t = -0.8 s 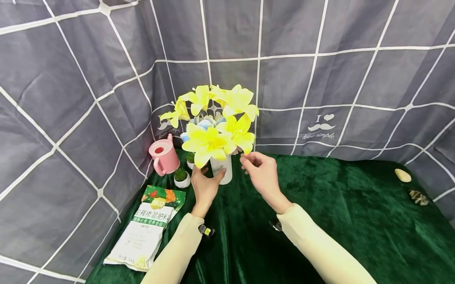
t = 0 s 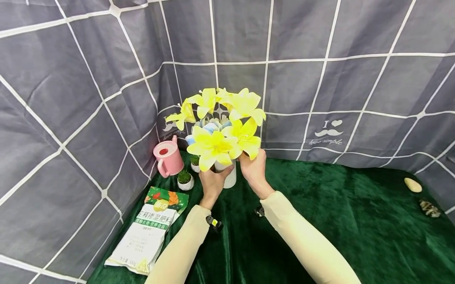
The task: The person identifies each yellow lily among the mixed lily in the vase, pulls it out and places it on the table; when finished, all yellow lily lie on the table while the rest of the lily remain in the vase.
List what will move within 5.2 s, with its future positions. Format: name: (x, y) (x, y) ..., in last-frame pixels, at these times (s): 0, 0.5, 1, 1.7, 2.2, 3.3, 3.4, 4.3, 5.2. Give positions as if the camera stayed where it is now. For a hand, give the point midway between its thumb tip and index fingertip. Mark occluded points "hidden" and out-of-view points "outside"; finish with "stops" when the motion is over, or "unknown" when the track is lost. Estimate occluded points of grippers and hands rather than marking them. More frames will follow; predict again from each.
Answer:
yellow lily: (244, 136) (246, 136) (253, 138) (264, 140) (272, 138) (333, 137) (346, 137) (390, 164) (382, 179)

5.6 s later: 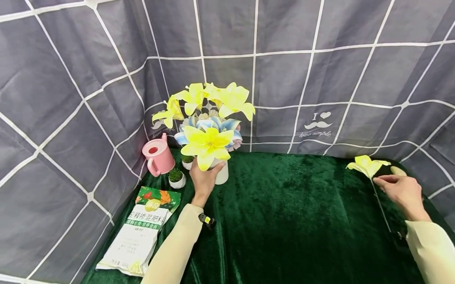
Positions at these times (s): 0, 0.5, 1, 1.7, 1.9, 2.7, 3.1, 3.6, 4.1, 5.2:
yellow lily: (208, 145) (208, 145) (208, 145) (208, 144) (207, 144) (207, 144) (208, 144) (214, 146) (225, 151) (320, 145)
right hand: (378, 179) (333, 162) (248, 159) (216, 149) (216, 151) (217, 149) (218, 150) (224, 154) (226, 155) (291, 145)

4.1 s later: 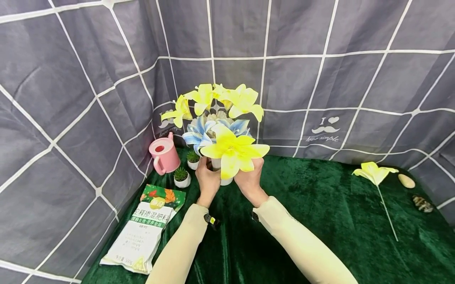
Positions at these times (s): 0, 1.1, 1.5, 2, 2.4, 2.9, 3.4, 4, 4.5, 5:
yellow lily: (234, 151) (333, 148) (377, 150) (365, 162) (352, 169) stops
right hand: (234, 155) (300, 148) (347, 162) (362, 178) (354, 185) (350, 189) (349, 189) (350, 176) (307, 147) (262, 126)

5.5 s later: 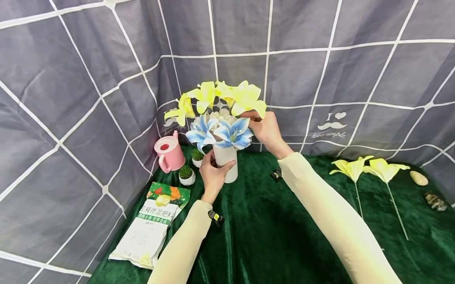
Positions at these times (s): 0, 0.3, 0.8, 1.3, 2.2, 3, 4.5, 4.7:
yellow lily: (247, 98) (247, 98) (248, 98) (253, 99) (265, 92) (286, 84) (320, 84) (331, 83)
right hand: (246, 118) (243, 117) (243, 118) (244, 117) (251, 109) (269, 101) (295, 98) (303, 97)

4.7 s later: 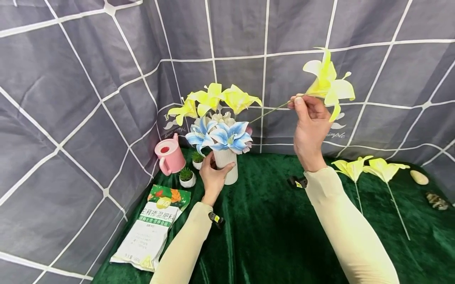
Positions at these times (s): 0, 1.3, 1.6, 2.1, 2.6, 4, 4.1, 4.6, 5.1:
yellow lily: (327, 84) (358, 123) (337, 143) (324, 154) (320, 159) (315, 158) stops
right hand: (300, 98) (349, 143) (334, 161) (325, 170) (324, 174) (323, 155) (318, 150) (278, 128) (248, 117)

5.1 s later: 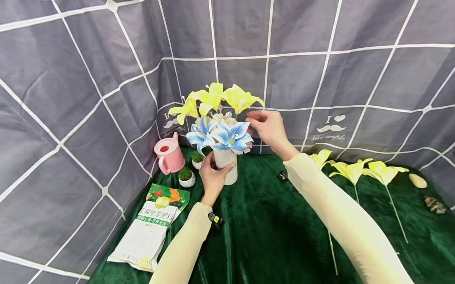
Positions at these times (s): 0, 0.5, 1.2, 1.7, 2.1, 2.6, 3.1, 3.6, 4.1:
yellow lily: (240, 99) (239, 99) (239, 99) (241, 98) (245, 96) (248, 91) (258, 87) stops
right hand: (249, 117) (239, 118) (238, 120) (239, 118) (241, 116) (243, 112) (248, 107) stops

